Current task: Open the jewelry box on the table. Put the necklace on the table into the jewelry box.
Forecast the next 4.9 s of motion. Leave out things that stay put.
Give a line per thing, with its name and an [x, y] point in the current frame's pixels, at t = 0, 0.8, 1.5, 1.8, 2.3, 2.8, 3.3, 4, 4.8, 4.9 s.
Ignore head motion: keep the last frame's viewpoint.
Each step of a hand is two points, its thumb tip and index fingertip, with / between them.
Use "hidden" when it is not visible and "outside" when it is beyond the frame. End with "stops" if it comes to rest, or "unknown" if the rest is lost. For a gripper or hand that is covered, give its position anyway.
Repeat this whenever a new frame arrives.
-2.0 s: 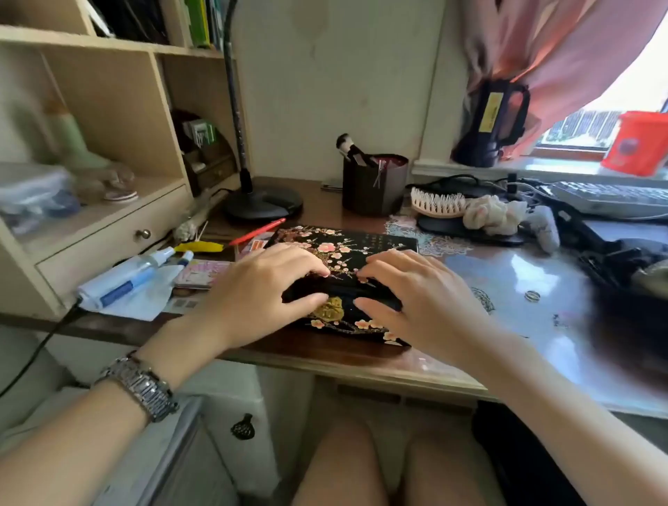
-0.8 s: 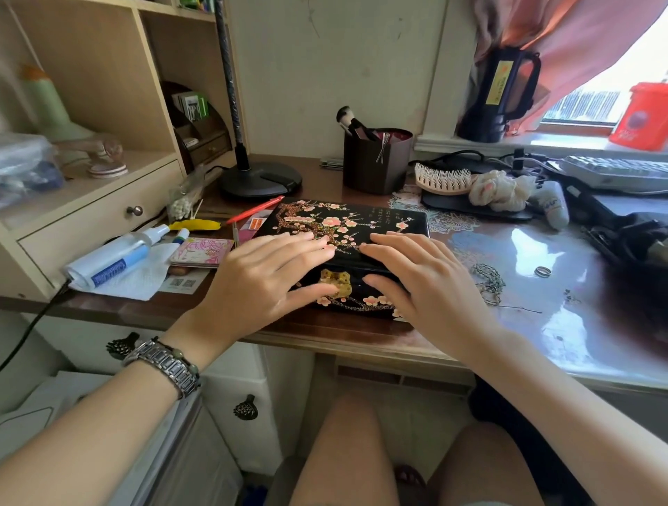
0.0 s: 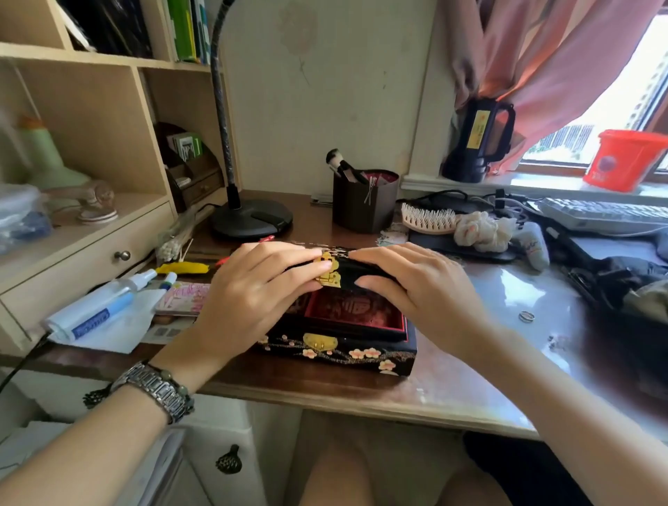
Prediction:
black floral jewelry box: [334, 303] [334, 276] [333, 276] [336, 272] stops
beaded necklace: [474, 328] [474, 328] [474, 328] [474, 328] [474, 328] [474, 328] [478, 329] [487, 322] [480, 274] [475, 267]
left hand: [317, 278]/[324, 256] [340, 166]/[339, 168] [341, 161]/[350, 163] [342, 165]/[346, 160] [475, 228]/[457, 234] [468, 313]/[487, 303] [468, 316]/[484, 308] [480, 308]/[484, 302] [452, 264]/[460, 260] [444, 262]/[452, 258]
right hand: [362, 276]/[353, 255] [414, 195]/[386, 175] [409, 178]/[379, 158] [415, 158]/[404, 156] [552, 233]/[545, 237] [501, 316]/[496, 307] [500, 318]/[495, 309] [481, 323]/[490, 310] [495, 284]/[501, 284] [495, 270]/[498, 269]

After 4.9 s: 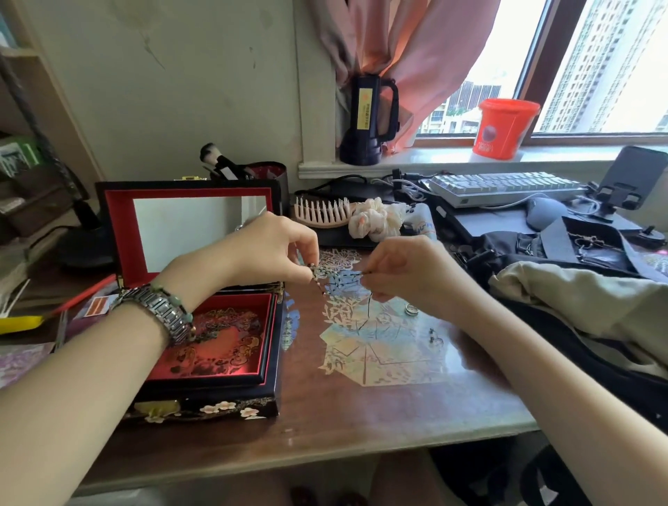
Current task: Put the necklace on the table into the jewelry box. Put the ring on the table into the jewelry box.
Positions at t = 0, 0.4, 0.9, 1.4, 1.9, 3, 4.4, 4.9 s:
beaded necklace: [338, 280] [273, 254] [193, 296] [213, 333] [195, 340] stops
silver ring: [411, 310] [411, 310] [411, 310] [411, 310] hidden [409, 310] [370, 290] [319, 294]
left hand: [310, 276]/[316, 271] [245, 262]/[250, 254] [172, 294]/[176, 289] [192, 329]/[203, 328] [196, 313]/[206, 312] [410, 305]/[410, 295] [377, 302]/[371, 293] [309, 309]/[307, 291]
right hand: [362, 278]/[365, 276] [294, 241]/[300, 233] [218, 280]/[223, 274] [243, 315]/[238, 314] [258, 309]/[256, 288] [442, 310]/[437, 302] [367, 289]/[369, 285] [319, 297]/[323, 288]

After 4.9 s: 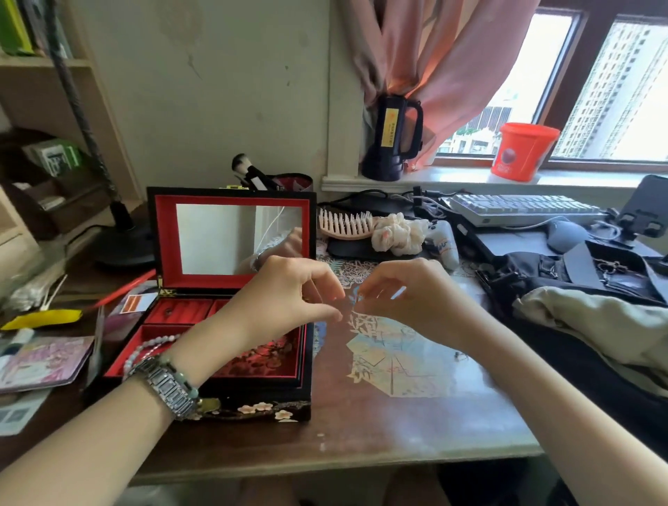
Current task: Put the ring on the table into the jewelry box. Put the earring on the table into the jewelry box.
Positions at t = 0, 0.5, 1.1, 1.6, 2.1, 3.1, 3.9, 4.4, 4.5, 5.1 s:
silver ring: [354, 304] [238, 304] [205, 302] [192, 308] [192, 310] stops
left hand: [345, 318]/[343, 300] [152, 301]/[157, 298] [150, 313]/[190, 302] [144, 312]/[192, 301] [147, 309]/[191, 303] [164, 312]/[193, 304] [169, 314]/[196, 304] [169, 310]/[193, 304] [175, 307]/[192, 303] [361, 314]/[352, 304]
right hand: [355, 306]/[358, 297] [233, 307]/[241, 295] [199, 306]/[205, 296] [182, 313]/[190, 300] [182, 312]/[192, 307] [199, 308]/[186, 303] [199, 300]/[182, 307] [209, 309]/[203, 299] [229, 303]/[229, 291] [448, 308]/[447, 298]

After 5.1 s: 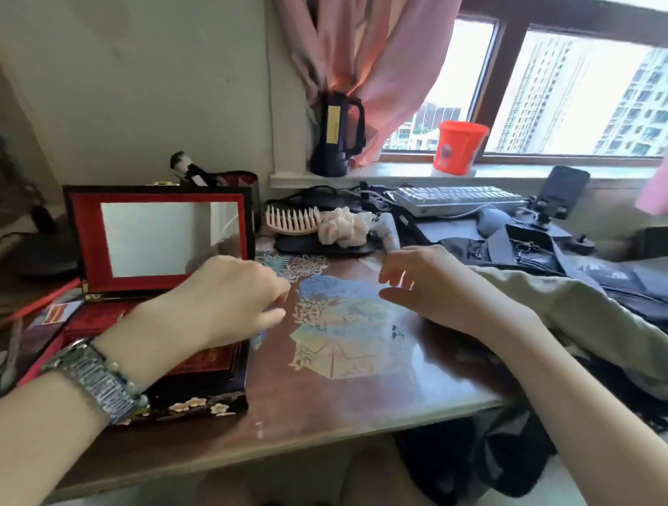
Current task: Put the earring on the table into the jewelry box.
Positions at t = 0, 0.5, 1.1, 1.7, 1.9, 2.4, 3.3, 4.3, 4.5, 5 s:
small earring: [398, 333] hidden hidden [397, 325] [395, 328] [390, 306] [187, 280] [82, 306] [98, 309] [107, 310]
small earring: [394, 335] [398, 334] [402, 332] [381, 326] [378, 327] [358, 315] [75, 301] [52, 322] stops
left hand: [296, 302]/[289, 294] [388, 327]/[386, 320] [401, 320]/[398, 324] [374, 320]/[374, 321] [371, 322]/[374, 322] [353, 312]/[356, 314] [94, 299]/[95, 301] [71, 322]/[82, 316] stops
right hand: [378, 291]/[378, 281] [419, 331]/[415, 329] [420, 330]/[417, 328] [399, 320]/[389, 319] [395, 322]/[391, 324] [390, 301]/[388, 302] [191, 275]/[190, 280] [81, 300]/[85, 301] [98, 301]/[102, 301] [106, 298]/[106, 305]

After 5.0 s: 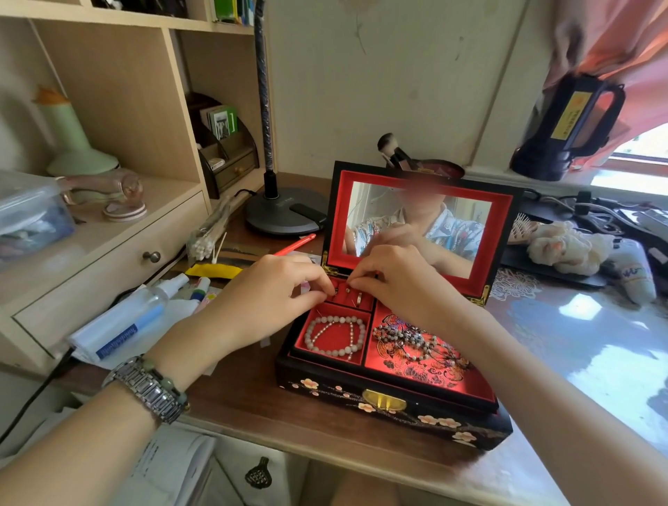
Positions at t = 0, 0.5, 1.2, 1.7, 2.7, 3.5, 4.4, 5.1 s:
small earring: [330, 295] [332, 295] hidden hidden hidden [338, 289] [354, 276] [352, 287]
left hand: [329, 293]/[337, 291] [329, 293]/[337, 288] [336, 290]/[360, 290] [336, 289]/[353, 281] [334, 290]/[347, 290] [336, 286]/[344, 281] [350, 275]/[350, 269] [346, 297]/[347, 290]
right hand: [349, 277]/[343, 282] [369, 294]/[362, 305] [386, 280]/[364, 288] [378, 287]/[355, 296] [371, 290]/[344, 300] [370, 281]/[346, 280] [360, 275]/[358, 275] [360, 279]/[357, 280]

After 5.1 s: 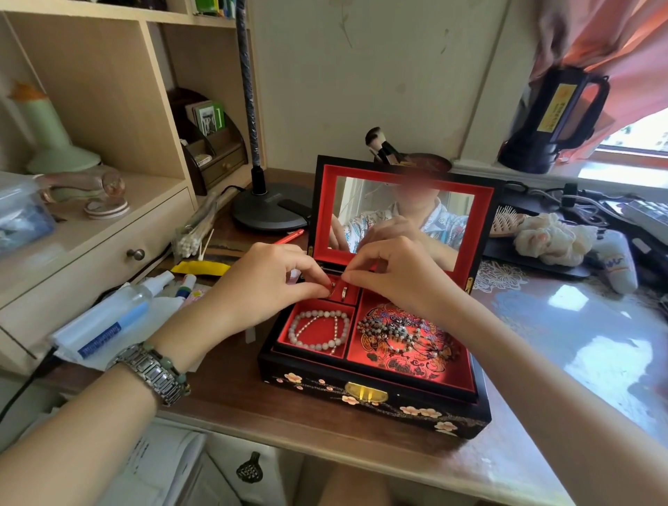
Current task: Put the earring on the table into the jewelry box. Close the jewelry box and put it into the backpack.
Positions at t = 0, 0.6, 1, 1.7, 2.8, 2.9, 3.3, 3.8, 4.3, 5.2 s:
black floral jewelry box: [386, 298] [386, 298] [386, 298] [386, 298] [386, 298] [386, 298] [386, 298] [386, 298] [386, 298] [403, 303]
small earring: [336, 282] [330, 284] [322, 286] [330, 291] hidden hidden hidden [322, 285] stops
left hand: [330, 291]/[332, 284] [322, 289]/[332, 279] [319, 288]/[324, 278] [327, 291]/[338, 281] [327, 291]/[337, 287] [328, 291]/[337, 286] [330, 286]/[340, 281] [320, 278]/[325, 274] [313, 229]/[321, 222] [405, 165]/[419, 163]
right hand: [343, 273]/[341, 275] [333, 279]/[340, 279] [336, 257]/[340, 276] [342, 264]/[335, 287] [340, 266]/[332, 280] [342, 264]/[334, 280] [347, 258]/[335, 272] [355, 267]/[352, 274] [415, 251]/[407, 240] [465, 182]/[444, 167]

